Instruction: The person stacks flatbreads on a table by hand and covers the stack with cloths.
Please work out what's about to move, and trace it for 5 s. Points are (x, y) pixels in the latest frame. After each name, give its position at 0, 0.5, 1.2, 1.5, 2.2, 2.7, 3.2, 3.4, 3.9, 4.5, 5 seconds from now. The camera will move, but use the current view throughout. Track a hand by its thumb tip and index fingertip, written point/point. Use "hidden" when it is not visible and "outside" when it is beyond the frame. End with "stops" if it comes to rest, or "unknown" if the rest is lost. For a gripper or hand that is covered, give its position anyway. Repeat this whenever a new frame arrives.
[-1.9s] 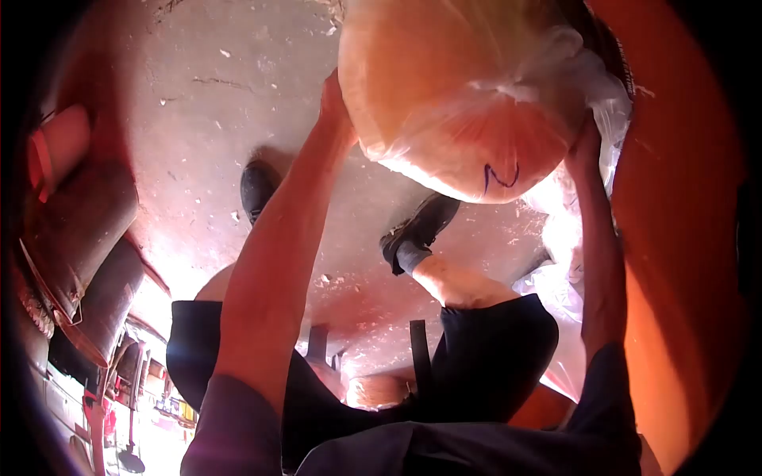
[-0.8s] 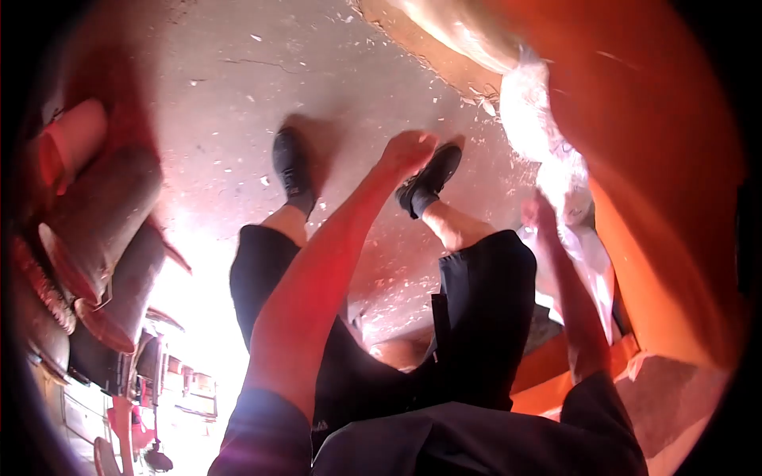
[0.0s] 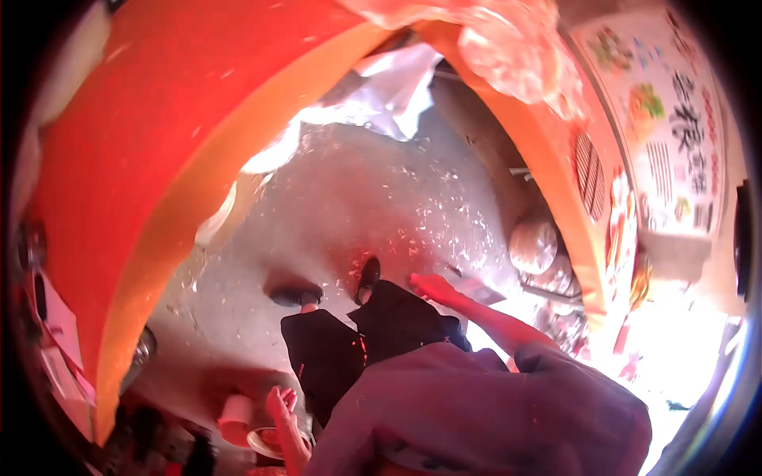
round slatted bamboo rack: (588, 176) (588, 176) (588, 176) (588, 176) (588, 176) (588, 176) (588, 171) (591, 178) (570, 227) (487, 310) (501, 305)
thin round flatbread: hidden hidden (593, 84) (593, 84) (593, 84) (592, 85) (586, 80) (589, 105) (586, 127) (580, 109) (573, 129)
left hand: (267, 380)/(272, 380) (398, 178)/(393, 177) (502, 139)/(497, 137) (549, 152)/(544, 150) (571, 144)/(566, 146) (562, 90)/(568, 87) (565, 85)/(562, 84) (572, 107)/(569, 104) (570, 136)/(569, 135) (569, 129)/(569, 128) (575, 156)/(576, 155)
right hand: (414, 275)/(415, 286) (477, 278)/(467, 289) (486, 267)/(472, 270) (510, 259)/(496, 261) (542, 243)/(531, 242) (554, 226)/(543, 226) (586, 204)/(586, 216) (585, 212)/(585, 219) (556, 272)/(552, 267) (459, 326)/(456, 330) (546, 266)/(532, 256)

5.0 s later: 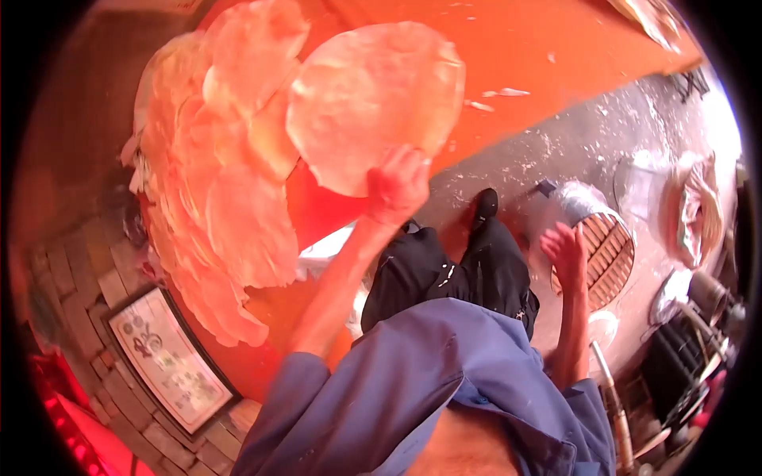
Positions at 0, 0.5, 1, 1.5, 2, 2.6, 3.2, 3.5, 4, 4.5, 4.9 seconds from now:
thin round flatbread: (375, 105) (432, 69) (435, 34) (435, 34) (435, 34) (435, 34) hidden hidden hidden hidden hidden
thin round flatbread: (250, 226) (234, 232) (204, 237) (175, 241) (157, 139) (334, 63) stops
thin round flatbread: hidden hidden (284, 179) (210, 122) outside (283, 35) stops
thin round flatbread: hidden hidden hidden hidden hidden hidden (263, 148) (261, 148) outside outside outside
thin round flatbread: hidden hidden hidden hidden hidden hidden (230, 203) (229, 203) (199, 210) (268, 169) outside
left hand: (423, 162)/(421, 158) (315, 232)/(292, 213) (245, 260)/(241, 247) (187, 276)/(184, 264) (115, 179)/(116, 161) (276, 193)/(254, 182) (277, 210)/(250, 198) (275, 221)/(250, 210) (229, 242)/(220, 227) (300, 187)/(291, 160) (249, 142)/(246, 137)
right hand: (577, 232)/(556, 229) (488, 36)/(477, 7) (295, 159)/(308, 130) (218, 21)/(209, 22) (416, 85)/(411, 71) (383, 68)/(400, 76) (264, 107)/(272, 89) (243, 123)/(255, 119) outside (277, 132)/(288, 132) outside

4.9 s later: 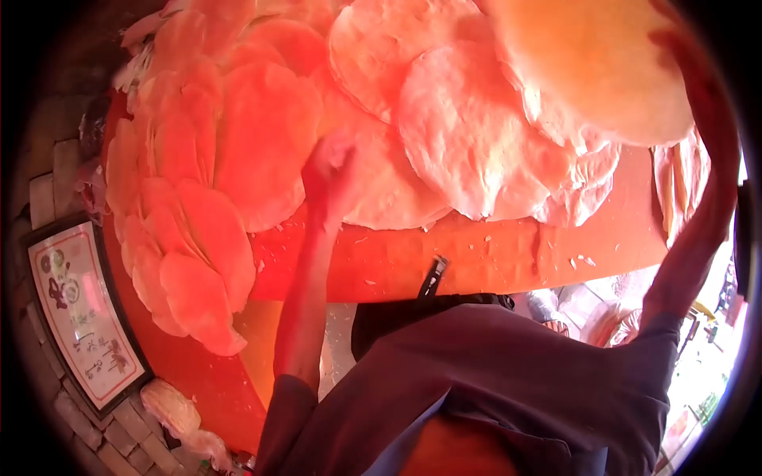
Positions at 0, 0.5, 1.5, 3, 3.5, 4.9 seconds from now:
thin round flatbread: (595, 59) (586, 88) (586, 88) hidden hidden hidden
thin round flatbread: (387, 50) (394, 38) (533, 70) (625, 108) stops
thin round flatbread: hidden hidden hidden (699, 173) (706, 199) (730, 209)
thin round flatbread: hidden hidden hidden (669, 198) (683, 198) (738, 203)
thin round flatbread: hidden hidden hidden hidden (683, 157) (714, 189)
left hand: (359, 145)/(343, 128) (349, 65)/(341, 68) (489, 134)/(502, 113) (666, 173)/(662, 168) (675, 182)/(668, 166) unknown
right hand: (661, 36)/(648, 9) (581, 215)/(600, 207) (578, 202)/(600, 196) (700, 195)/(697, 194) (724, 213)/(721, 210) (724, 195)/(723, 189)

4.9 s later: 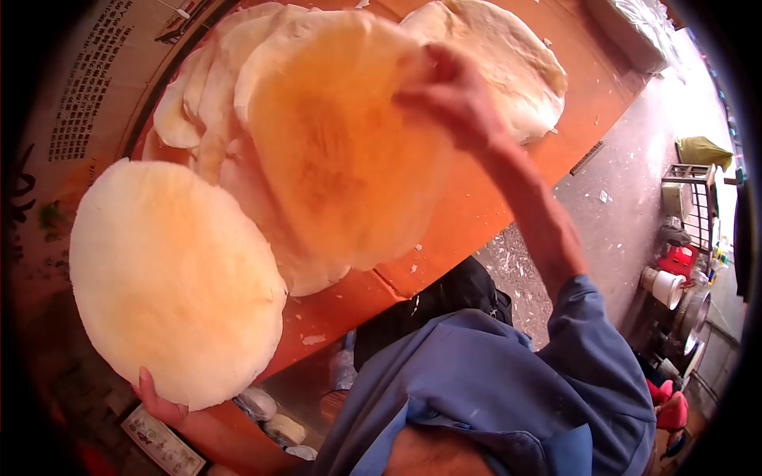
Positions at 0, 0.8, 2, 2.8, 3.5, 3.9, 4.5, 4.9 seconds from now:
thin round flatbread: (176, 283) (276, 143) (429, 14) (427, 22) hidden hidden hidden hidden
thin round flatbread: (345, 143) (502, 30) (524, 54) (524, 54) hidden hidden hidden hidden
thin round flatbread: hidden (325, 71) (325, 71) (291, 110) (341, 107) (415, 45) stops
thin round flatbread: hidden hidden (303, 211) (303, 211) (296, 229) (290, 216) (293, 159) (434, 69)
thin round flatbread: hidden hidden hidden hidden hidden hidden (280, 228) (270, 176)
left hand: (141, 372)/(131, 343) (148, 245)/(143, 214) (309, 86)/(289, 81) (229, 146)/(228, 136) (251, 273)/(243, 269) (245, 266)/(243, 256) (220, 252)/(234, 241) (240, 243)/(246, 236)
right hand: (404, 92)/(407, 67) (484, 73)/(489, 59) (455, 151)/(457, 137) (389, 126)/(395, 133) (426, 4)/(426, 5) (476, 114)/(480, 92) (329, 190)/(336, 187) (542, 45)/(545, 52)

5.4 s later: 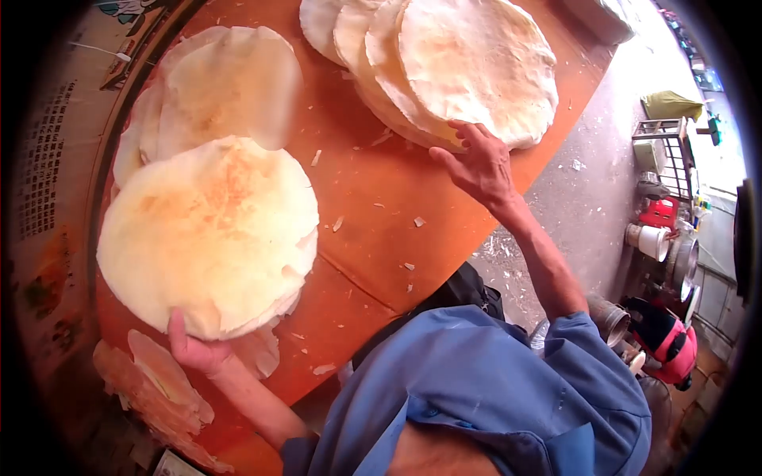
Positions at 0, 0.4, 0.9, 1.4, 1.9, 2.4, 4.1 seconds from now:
thin round flatbread: (476, 65) (482, 66) (543, 22) (467, 5) (467, 5) (467, 5) hidden
thin round flatbread: (208, 236) (276, 233) (276, 222) (254, 225) (295, 134) (398, 156) (398, 156)
thin round flatbread: (226, 89) (226, 89) (226, 89) (226, 89) (226, 89) (226, 89) (433, 16)
left hand: (176, 309)/(164, 285) (235, 300)/(228, 282) (245, 295)/(239, 279) (205, 294)/(192, 265) (168, 254)/(169, 194) (229, 209)/(223, 210) (183, 172)/(182, 175)
right hand: (443, 148)/(455, 121) (442, 112)/(448, 81) outside (443, 114)/(445, 94) (503, 37)/(481, 8) (443, 138)/(442, 111) outside

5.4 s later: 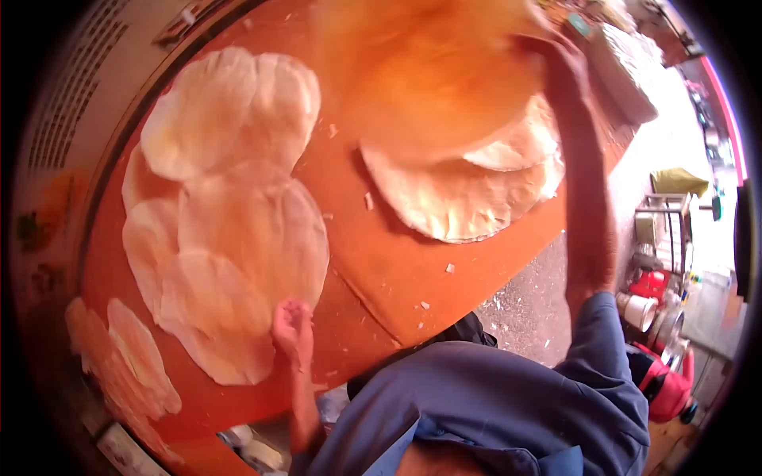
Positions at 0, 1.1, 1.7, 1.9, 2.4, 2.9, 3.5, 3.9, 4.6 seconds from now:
thin round flatbread: (429, 65) (499, 95) (499, 95) (499, 95) (499, 95) hidden hidden hidden hidden
thin round flatbread: (268, 232) (277, 236) (296, 220) (413, 165) (523, 130) hidden hidden hidden hidden
thin round flatbread: (218, 315) (217, 320) (212, 301) (208, 290) (356, 96) (487, 138) (489, 131) stops
thin round flatbread: (280, 113) (280, 113) (280, 113) (280, 113) (280, 113) (280, 113) (280, 113) (241, 171) (419, 117)
left hand: (306, 304)/(297, 298) (290, 337)/(257, 325) (258, 331)/(250, 324) (238, 342)/(236, 338) (324, 196)/(326, 159) (467, 254)/(464, 223) (268, 272)/(240, 262) (220, 268)/(194, 260) (212, 240)/(190, 232)
right hand: (528, 43)/(520, 35) (309, 191)/(323, 192) (335, 202)/(346, 202) (450, 120)/(452, 116) (590, 171)/(609, 169) (505, 197)/(514, 170) (333, 128)/(335, 135) (278, 110)/(289, 117) (531, 16)/(510, 4)

